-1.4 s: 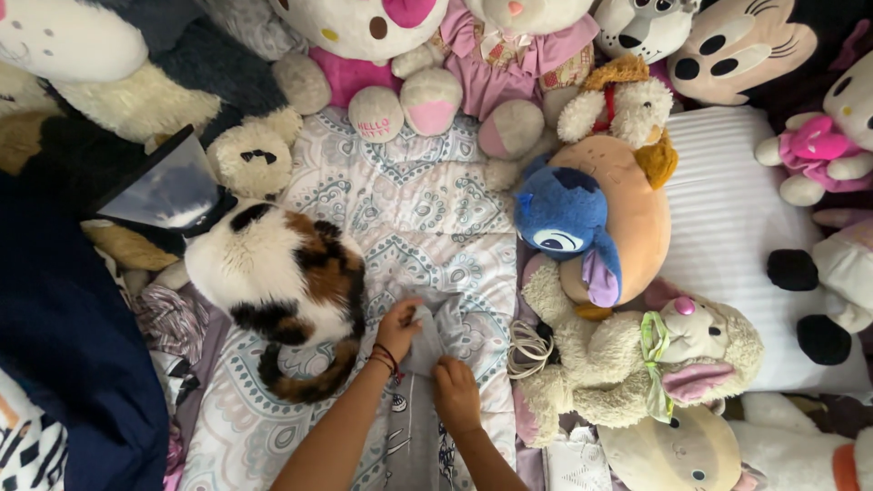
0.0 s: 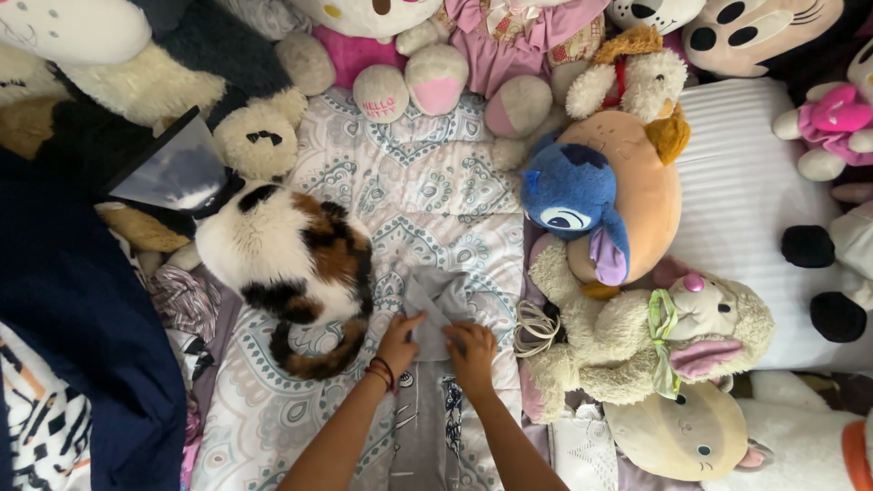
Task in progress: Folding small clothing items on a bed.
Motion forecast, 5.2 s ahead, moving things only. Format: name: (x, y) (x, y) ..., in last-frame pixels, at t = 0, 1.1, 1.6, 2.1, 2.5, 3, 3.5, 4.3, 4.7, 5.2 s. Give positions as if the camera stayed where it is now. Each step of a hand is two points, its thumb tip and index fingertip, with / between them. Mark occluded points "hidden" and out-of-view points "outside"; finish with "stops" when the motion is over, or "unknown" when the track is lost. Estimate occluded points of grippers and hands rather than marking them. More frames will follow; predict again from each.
small gray printed T-shirt: (428, 375) (428, 394) (430, 347) (439, 310) (438, 295) (440, 303) (439, 317) (457, 331) (459, 332) (443, 384)
left hand: (414, 347)/(425, 314) (386, 472)/(410, 451) (409, 368)/(402, 356) (429, 284)/(419, 261) (431, 276)/(421, 249) (422, 274)/(405, 256) (438, 284)/(435, 277) (442, 328)/(432, 315) (439, 339)/(430, 333) (417, 373)/(409, 377)
right hand: (447, 343)/(446, 329) (461, 482)/(430, 455) (456, 388)/(460, 380) (460, 285)/(457, 281) (439, 311)/(442, 298) (399, 359)/(420, 299) (446, 301)/(460, 281) (456, 346)/(474, 312) (473, 338)/(474, 330) (451, 386)/(463, 362)

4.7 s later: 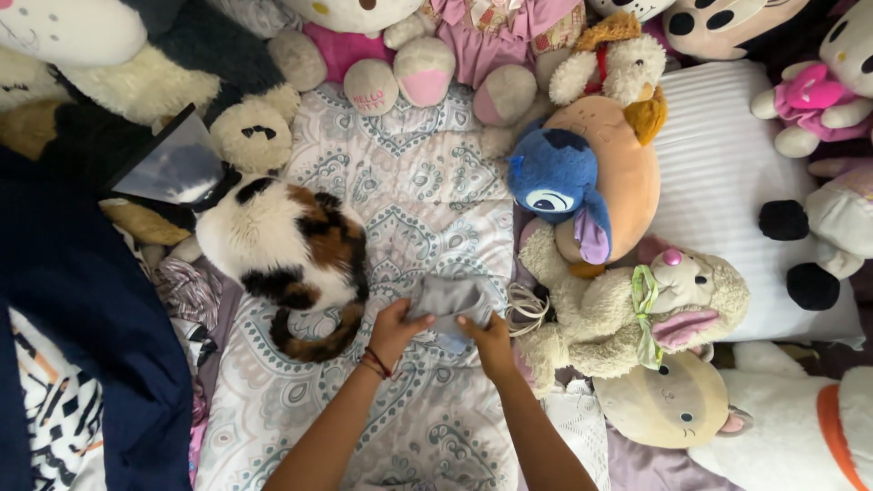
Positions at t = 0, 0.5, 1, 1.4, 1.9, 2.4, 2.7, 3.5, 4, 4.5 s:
small gray printed T-shirt: (447, 311) (435, 363) (436, 364) (465, 375) (544, 425) (569, 434) (568, 433) (595, 441) (587, 439) (587, 450)
left hand: (430, 320)/(421, 315) (410, 355)/(403, 360) (427, 365)/(413, 325) (457, 373)/(430, 307) (526, 400)/(520, 361) (545, 376)/(545, 358) (548, 380)/(546, 360) (593, 444)/(610, 409) (579, 408)/(583, 380) (477, 401)/(503, 376)
right hand: (462, 317)/(463, 310) (443, 365)/(454, 343) (457, 358)/(467, 341) (507, 354)/(503, 329) (551, 461)/(541, 444) (580, 469)/(574, 461) (577, 472)/(575, 470) (554, 434)/(614, 435) (553, 439)/(608, 433) (515, 433)/(552, 401)

